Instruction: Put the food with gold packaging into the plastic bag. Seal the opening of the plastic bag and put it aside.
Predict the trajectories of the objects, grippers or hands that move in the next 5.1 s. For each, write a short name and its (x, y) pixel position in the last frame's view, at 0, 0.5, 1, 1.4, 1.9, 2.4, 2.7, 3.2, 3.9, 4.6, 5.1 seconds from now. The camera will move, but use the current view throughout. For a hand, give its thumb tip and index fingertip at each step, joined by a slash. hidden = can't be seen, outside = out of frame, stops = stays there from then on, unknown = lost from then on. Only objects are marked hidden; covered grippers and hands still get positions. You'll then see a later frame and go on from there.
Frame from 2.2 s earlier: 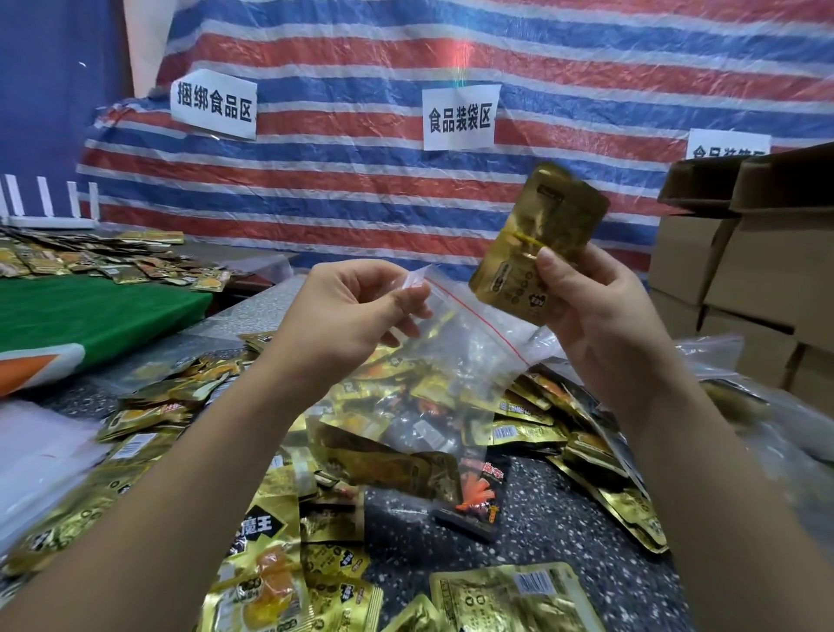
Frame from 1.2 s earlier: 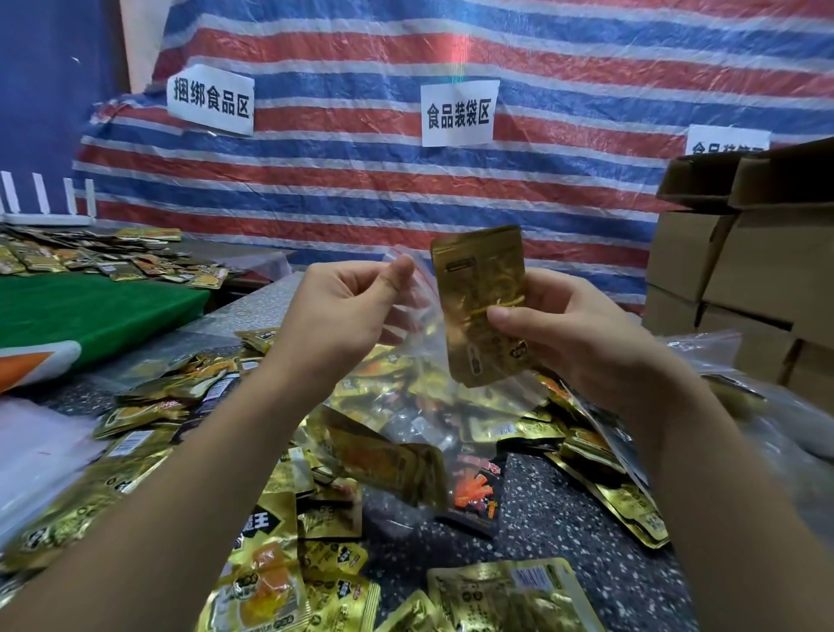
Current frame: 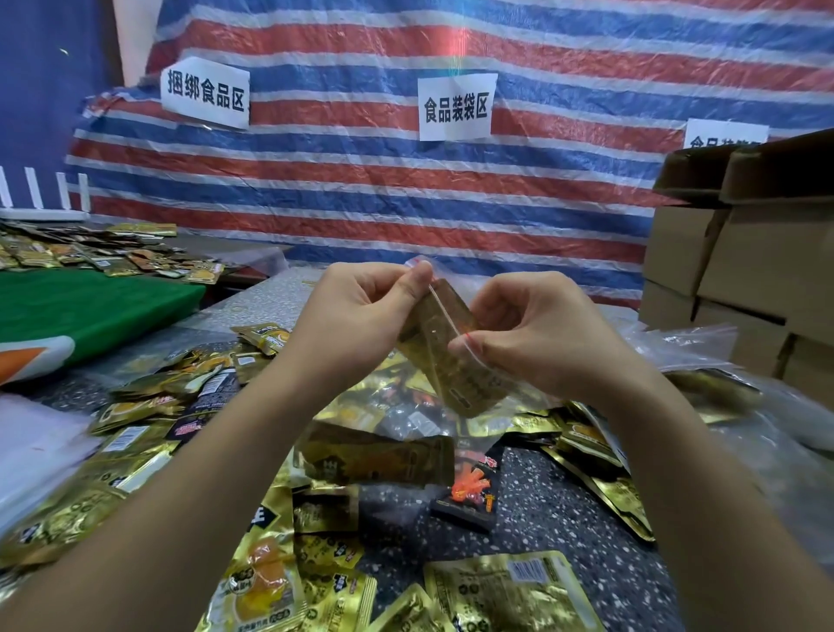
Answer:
clear zip bag with red seal: (417, 391) (417, 391) (434, 360) (418, 359) (464, 367) (481, 408) (486, 403) (476, 409) (474, 408) (475, 404) (466, 400)
gold snack packet bundle: (378, 457) (385, 459) (408, 444) (390, 454) (445, 465) (442, 511) (456, 498) (437, 504) (428, 504) (439, 498) (427, 502)
gold snack packet bundle: (452, 349) (456, 352) (442, 395) (422, 395) (480, 403) (485, 456) (504, 443) (482, 459) (473, 456) (485, 449) (468, 446)
left hand: (424, 260)/(445, 301) (415, 253)/(437, 292) (406, 238)/(432, 278) (382, 229)/(408, 266) (421, 247)/(435, 279) (473, 274)/(485, 305) (471, 274)/(485, 302) (470, 292)/(485, 322) (473, 288)/(484, 313) (480, 284)/(481, 301) (467, 281)/(476, 300)
right hand: (448, 349)/(465, 335) (468, 331)/(488, 339) (476, 281)/(485, 301) (476, 304)/(476, 321) (521, 270)/(526, 306) (476, 293)/(493, 317) (488, 296)/(498, 313) (472, 305)/(488, 326) (472, 302)/(481, 322) (473, 300)/(472, 313) (472, 303)/(478, 318)

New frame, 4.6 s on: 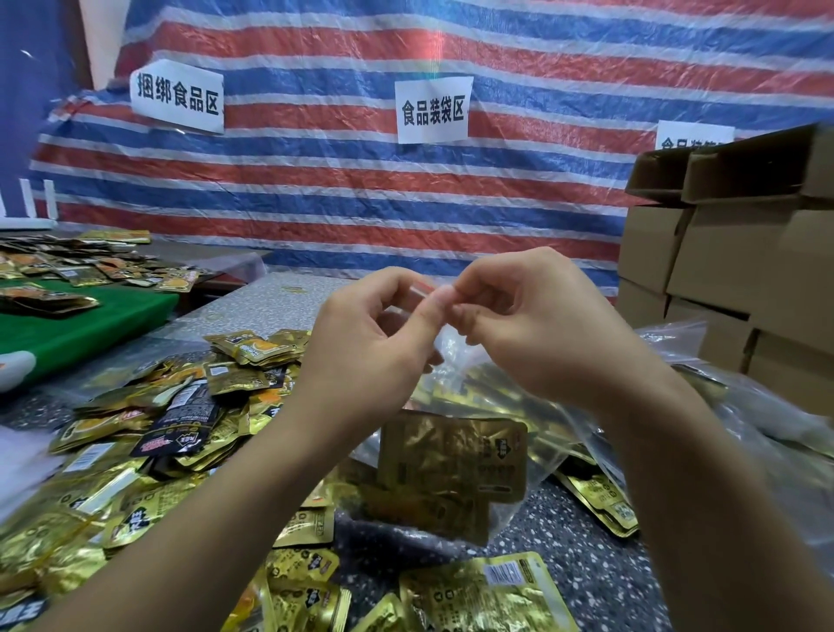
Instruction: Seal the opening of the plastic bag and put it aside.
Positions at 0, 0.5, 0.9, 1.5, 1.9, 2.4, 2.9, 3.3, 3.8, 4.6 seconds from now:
clear zip bag with red seal: (443, 410) (434, 407) (412, 381) (408, 375) (388, 367) (389, 367) (395, 385) (438, 412) (362, 334) (399, 430)
gold snack packet bundle: (407, 508) (395, 513) (380, 488) (376, 480) (352, 472) (351, 479) (351, 481) (406, 523) (333, 441) (363, 509)
gold snack packet bundle: (453, 456) (437, 454) (413, 424) (402, 420) (385, 413) (382, 417) (392, 428) (447, 460) (353, 379) (387, 443)
left hand: (445, 290)/(447, 307) (432, 287)/(442, 307) (385, 248)/(398, 274) (361, 232)/(373, 262) (358, 226)/(369, 252) (350, 223)/(362, 252) (404, 258)/(409, 280) (427, 273)/(438, 301) (246, 189)/(270, 217) (409, 273)/(422, 291)
right hand: (440, 306)/(439, 319) (439, 308)/(446, 324) (443, 296)/(452, 316) (439, 296)/(467, 320) (451, 307)/(484, 328) (454, 298)/(483, 328) (441, 306)/(455, 326) (439, 307)/(446, 326) (514, 314)/(525, 337) (386, 409)/(384, 386)

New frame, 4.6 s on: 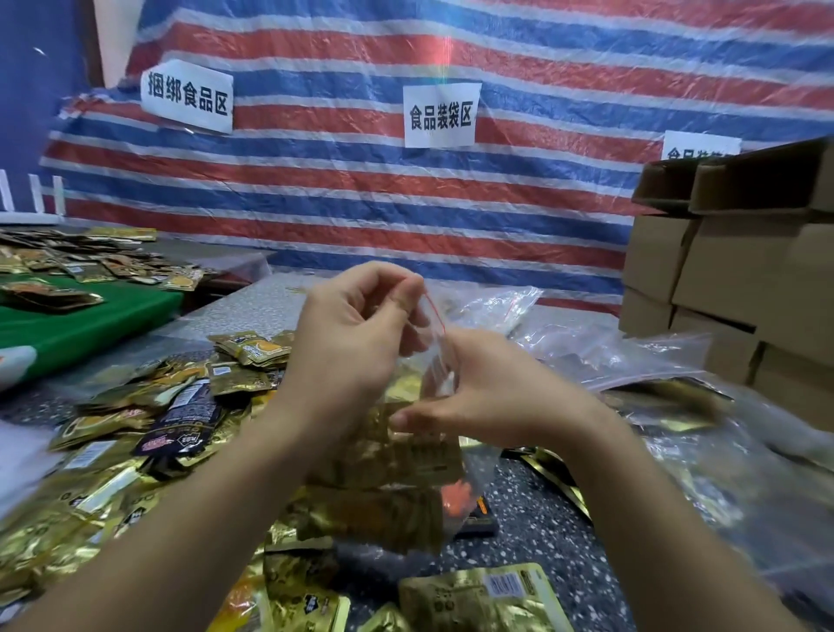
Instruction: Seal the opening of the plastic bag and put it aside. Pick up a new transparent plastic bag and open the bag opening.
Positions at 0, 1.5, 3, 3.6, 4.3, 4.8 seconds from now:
clear zip bag with red seal: (404, 437) (656, 364) stops
clear zip bag with white seal: hidden hidden hidden hidden (460, 338) (512, 451)
left hand: (417, 278)/(429, 296) (397, 280)/(418, 295) (43, 449)/(12, 440) outside (448, 321)/(471, 310) (499, 354)/(494, 332)
right hand: (390, 415)/(389, 392) (527, 341)/(518, 347) (453, 337)/(439, 387) (438, 354)/(437, 398) (509, 276)/(476, 329) (494, 321)/(491, 338)

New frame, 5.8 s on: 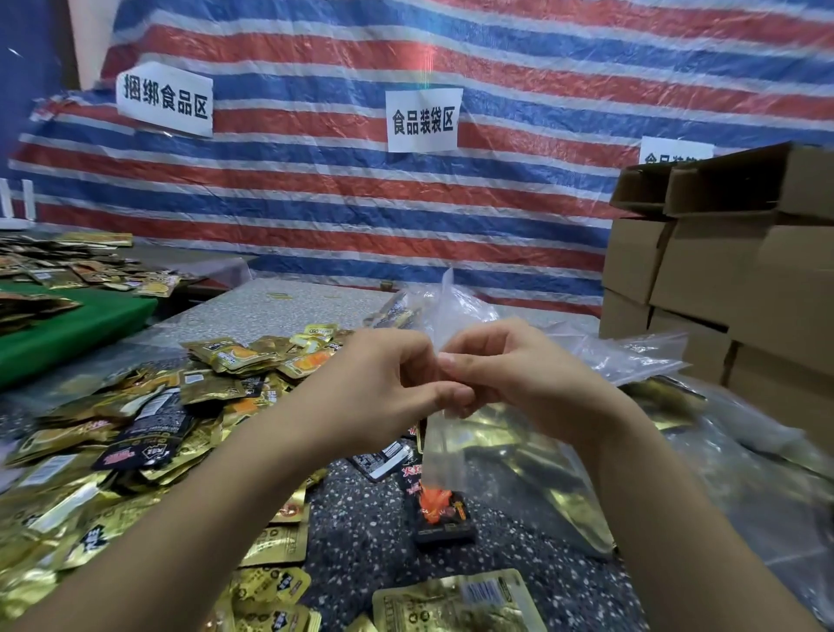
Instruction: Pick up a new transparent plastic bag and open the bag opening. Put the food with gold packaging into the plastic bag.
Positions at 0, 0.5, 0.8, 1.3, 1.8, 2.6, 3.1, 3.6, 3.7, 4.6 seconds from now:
clear zip bag with white seal: (502, 424) (473, 386) (468, 383) (465, 408) (401, 378) (413, 382) (409, 340) (423, 357) (426, 357) (408, 431)
gold snack bundle with black logo: (182, 610) (182, 610) (182, 610) (182, 610) (182, 610) (212, 619) (314, 549) (447, 222) (442, 224) (413, 346)
left hand: (465, 392)/(424, 397) (404, 323)/(408, 358) (406, 329)/(398, 323) (430, 351)/(408, 362) (365, 287)/(348, 301) (376, 288)/(358, 300) (355, 289)/(337, 300) (374, 319)/(371, 322) (377, 320)/(370, 327) (386, 312)/(371, 314)
right hand: (433, 361)/(429, 379) (461, 339)/(473, 357) (470, 338)/(481, 360) (484, 313)/(491, 346) (423, 419)/(424, 446) (174, 560)/(253, 543) (298, 509)/(300, 500) (467, 219)/(462, 201) (457, 221)/(452, 199) (419, 334)/(390, 318)

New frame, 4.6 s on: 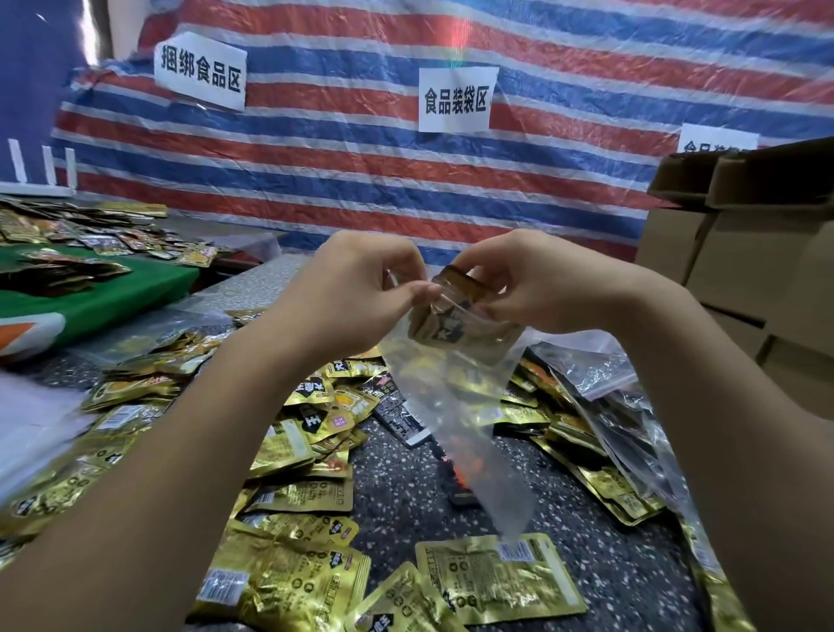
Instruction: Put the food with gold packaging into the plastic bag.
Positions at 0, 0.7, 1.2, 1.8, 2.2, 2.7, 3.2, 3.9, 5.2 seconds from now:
clear zip bag with white seal: (456, 397) (410, 352) (395, 360) (381, 361) (407, 365) (403, 380) (403, 377) (397, 380) (425, 371)
gold snack bundle with black logo: (463, 319) (408, 424) (371, 443) (375, 441) (387, 449) (392, 448) (395, 449) (394, 451) (399, 459)
gold and orange snack bundle: hidden hidden hidden (386, 355) (521, 198) (489, 238) (478, 293) (476, 309) (425, 381)
left hand: (441, 286)/(425, 287) (403, 220)/(392, 230) (395, 247)/(382, 263) (401, 249)/(387, 264) (418, 253)/(399, 268) (420, 251)/(403, 266) (405, 251)/(414, 257) (419, 247)/(459, 231) (418, 227)/(442, 219)
right hand: (467, 309)/(440, 293) (478, 197)/(460, 210) (327, 360)/(337, 374) (367, 336)/(359, 340) (525, 202)/(503, 196) (490, 272)/(481, 240) (496, 322)/(480, 302) (483, 320)/(458, 288) (476, 258)/(501, 306)

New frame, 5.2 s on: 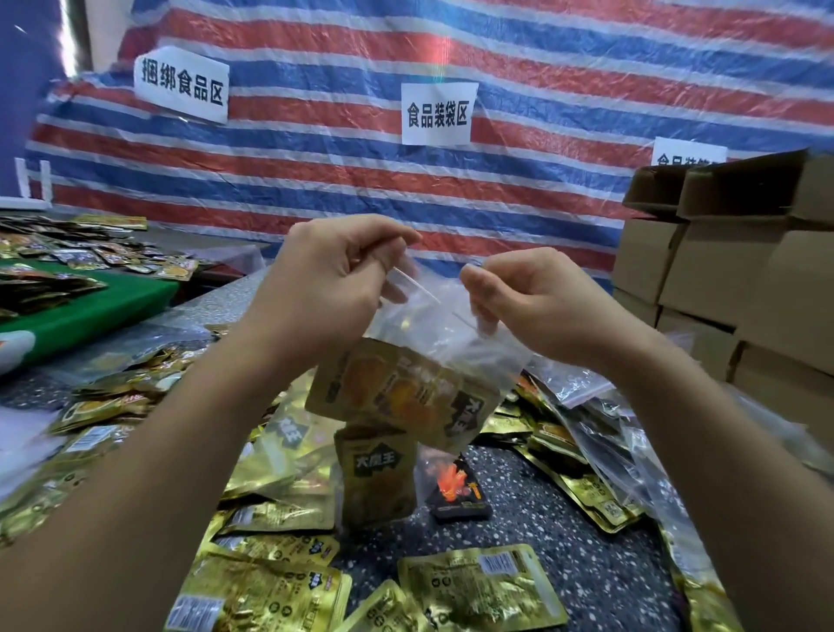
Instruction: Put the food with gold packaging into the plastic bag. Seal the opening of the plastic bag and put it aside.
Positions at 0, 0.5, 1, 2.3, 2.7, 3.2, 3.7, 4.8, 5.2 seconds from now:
clear zip bag with white seal: (404, 384) (422, 404) (430, 403) (436, 392) (424, 394) (426, 385) (414, 379) (416, 361) (413, 392)
gold snack bundle with black logo: (378, 474) (394, 491) (416, 490) (385, 471) (368, 479) (386, 461) (362, 473) (350, 451) (351, 463)
gold and orange snack bundle: (404, 395) (426, 408) (442, 406) (449, 413) (434, 412) (446, 399) (426, 400) (412, 389) (425, 418)
left hand: (395, 243)/(418, 235) (408, 235)/(416, 241) (430, 281)/(440, 305) (439, 246)/(442, 274) (424, 240)/(426, 272) (436, 237)/(442, 268) (404, 218)/(412, 241) (394, 211)/(401, 236) (425, 263)/(431, 286)
right hand: (452, 273)/(478, 319) (445, 336)/(463, 360) (463, 314)/(476, 334) (435, 265)/(435, 285) (431, 269)/(429, 286) (442, 264)/(441, 284) (459, 293)/(460, 312) (502, 345)/(509, 365) (424, 373)/(447, 382)

